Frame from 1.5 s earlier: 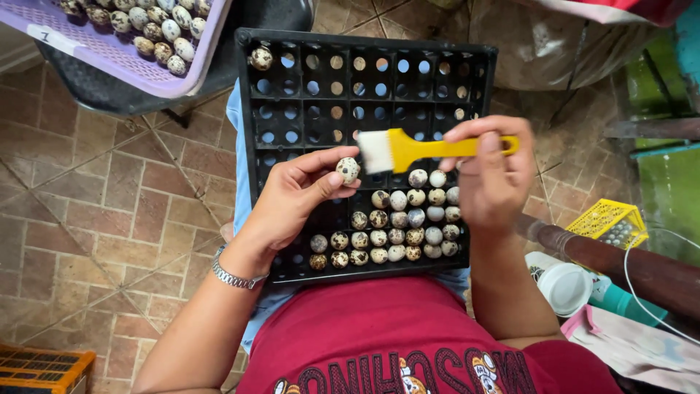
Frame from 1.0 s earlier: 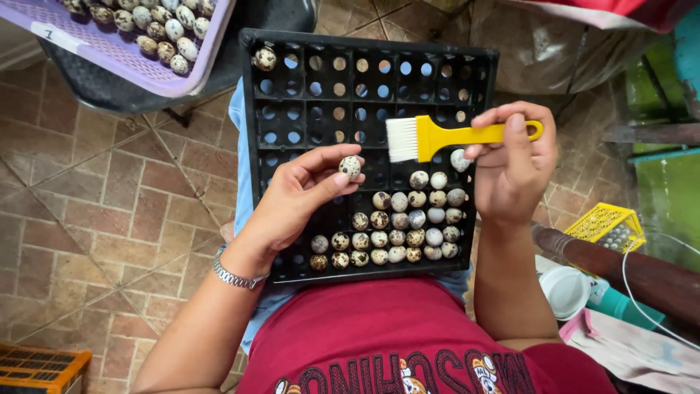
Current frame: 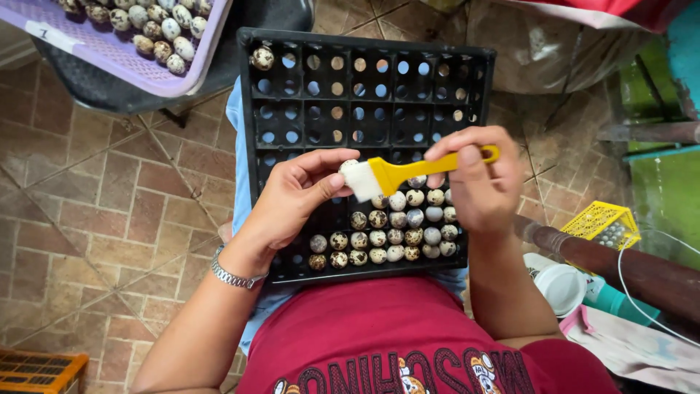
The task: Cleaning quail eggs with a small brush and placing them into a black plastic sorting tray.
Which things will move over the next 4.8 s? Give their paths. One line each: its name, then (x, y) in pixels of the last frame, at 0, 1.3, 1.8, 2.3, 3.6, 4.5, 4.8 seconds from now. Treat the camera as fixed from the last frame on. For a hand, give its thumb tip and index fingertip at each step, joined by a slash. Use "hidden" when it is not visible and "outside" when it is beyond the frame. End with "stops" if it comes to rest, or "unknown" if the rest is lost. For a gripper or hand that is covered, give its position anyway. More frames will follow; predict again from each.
yellow brush with white bristles: (407, 171) (410, 168) (435, 153) (413, 168) (403, 162) (412, 155) (407, 162)
right hand: (473, 144)/(459, 145) (480, 143)/(465, 145) (516, 131)/(499, 126) (482, 145)/(466, 148) (461, 137)/(448, 138) (476, 129)/(460, 126) (471, 131)/(455, 132)

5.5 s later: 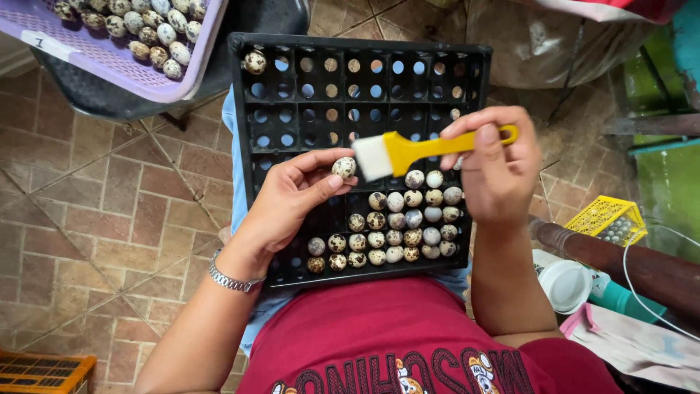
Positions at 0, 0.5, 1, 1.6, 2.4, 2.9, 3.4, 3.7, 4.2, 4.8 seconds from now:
yellow brush with white bristles: (422, 149) (408, 152) (432, 134) (447, 137) (451, 140) (453, 139) (469, 128) (511, 122) (513, 135) (441, 161)
cream speckled quail egg: (343, 167) (343, 169) (343, 170) (264, 89) (266, 86) stops
grayish speckled quail egg: (415, 178) (415, 178) (415, 178) (415, 178) (415, 178) (415, 178) (415, 178) (439, 180) (372, 149) (376, 155)
left hand: (341, 179)/(348, 154) (342, 181)/(346, 155) (340, 180)/(346, 152) (271, 103)/(261, 64) (271, 91)/(275, 85) (255, 87)/(270, 58) (294, 96)/(307, 47) (436, 196)/(443, 184) (385, 161)/(398, 137) (387, 175)/(396, 149)
right hand: (494, 125)/(476, 123) (469, 131)/(453, 129) (496, 119)/(481, 113) (501, 126)/(494, 119) (503, 131)/(498, 123) (504, 129)/(498, 121) (533, 123)/(527, 113) (586, 120)/(579, 108) (590, 131)/(580, 120) (521, 133)/(494, 129)

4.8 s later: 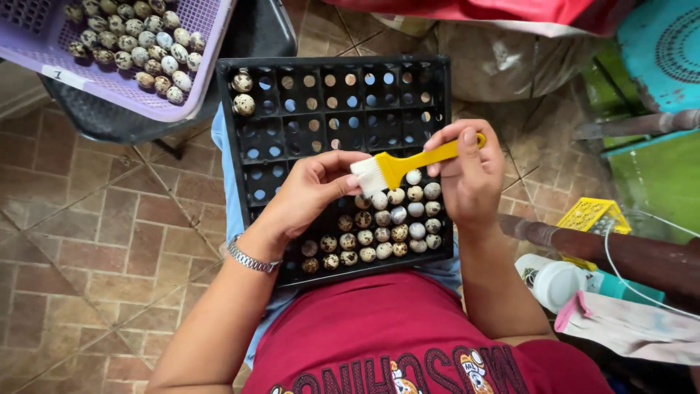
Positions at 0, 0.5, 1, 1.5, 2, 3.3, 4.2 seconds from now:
yellow brush with white bristles: (409, 163) (415, 155) (430, 145) (425, 153) (409, 161) (395, 156) (403, 161)
right hand: (475, 130)/(453, 129) (481, 124)/(460, 124) (503, 123)/(481, 121) (498, 126)/(472, 125) (474, 131)/(450, 133) (455, 137)/(427, 146) (460, 145)/(430, 153)

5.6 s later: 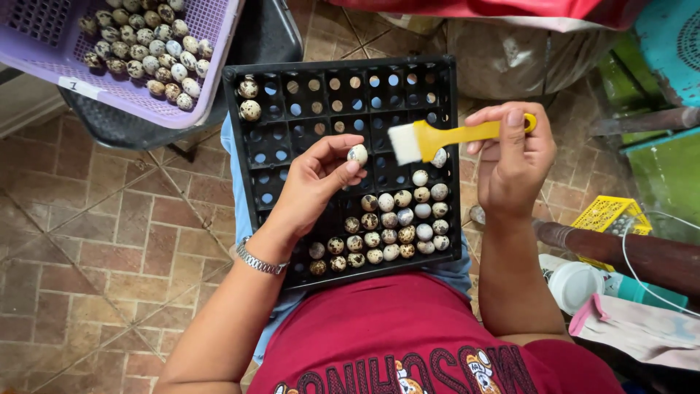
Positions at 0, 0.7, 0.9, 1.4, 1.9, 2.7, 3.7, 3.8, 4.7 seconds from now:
yellow brush with white bristles: (448, 137) (409, 157) (421, 138) (431, 136) (416, 154) (417, 155) (419, 160) (419, 154) (428, 146)
left hand: (358, 163)/(358, 138) (352, 159)/(355, 135) (351, 161)/(354, 139) (359, 174)/(362, 146) (358, 173)/(366, 153) (358, 173)/(366, 153) (361, 169)/(368, 151) (362, 170)/(368, 153) (273, 110)/(276, 109)
right hand: (523, 109)/(499, 115) (473, 127)/(452, 132) (475, 112)/(454, 120) (490, 116)/(471, 117) (476, 132)/(457, 135) (474, 134)/(454, 136) (484, 133)/(457, 140) (476, 127)/(453, 135) (484, 140)/(460, 141)

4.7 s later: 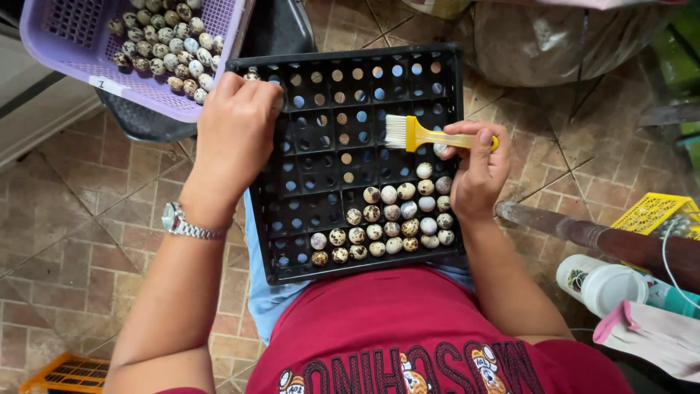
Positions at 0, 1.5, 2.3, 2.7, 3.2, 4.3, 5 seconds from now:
yellow brush with white bristles: (433, 136) (453, 134) (462, 135) (463, 135) (460, 133) (452, 136) (430, 113)
left hand: (274, 99)/(277, 98) (187, 79)/(177, 72) (211, 89)/(196, 62) (202, 94)/(203, 72) (205, 98)/(205, 85) (124, 46)/(130, 25) (334, 126)/(354, 100)
right hand: (491, 129)/(467, 131) (524, 127)/(501, 123) (535, 125)/(512, 123) (539, 125)/(514, 123) (536, 124)/(513, 121) (530, 127)/(507, 124) (499, 106)/(485, 91)

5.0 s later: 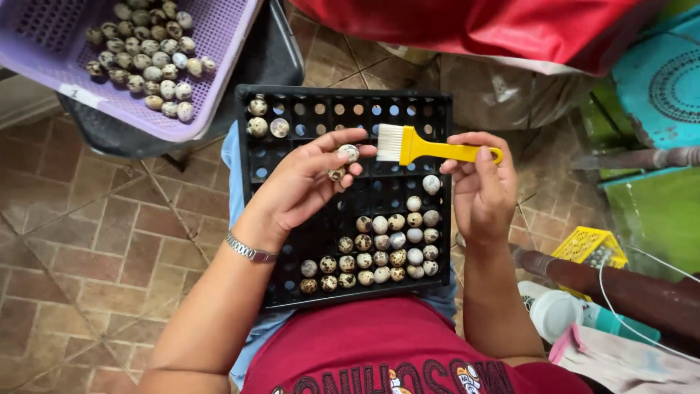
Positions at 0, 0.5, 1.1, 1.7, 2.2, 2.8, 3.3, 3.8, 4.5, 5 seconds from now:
yellow brush with white bristles: (429, 149) (430, 165) (450, 152) (456, 157) (415, 173) (402, 159) (428, 143) (427, 146) (412, 150) (441, 155)
white speckled quail egg: (348, 153) (346, 154) (348, 153) (354, 153) (360, 167) (364, 172) (366, 172) (368, 169) (367, 169) (361, 154)
left hand: (344, 154)/(361, 132) (350, 154)/(357, 131) (345, 151)/(357, 136) (351, 158)/(359, 138) (363, 182)/(370, 153) (360, 185)/(369, 162) (362, 186)/(371, 162) (361, 183)/(373, 158) (362, 182)/(373, 157) (361, 160)/(363, 141)
right hand: (490, 149)/(477, 135) (510, 154)/(500, 144) (524, 157)/(516, 146) (543, 163)/(523, 144) (496, 179)/(468, 174) (455, 138)/(434, 144) (494, 110)/(466, 119) (509, 117)/(479, 125) (475, 123)/(449, 133) (530, 144)/(515, 134)

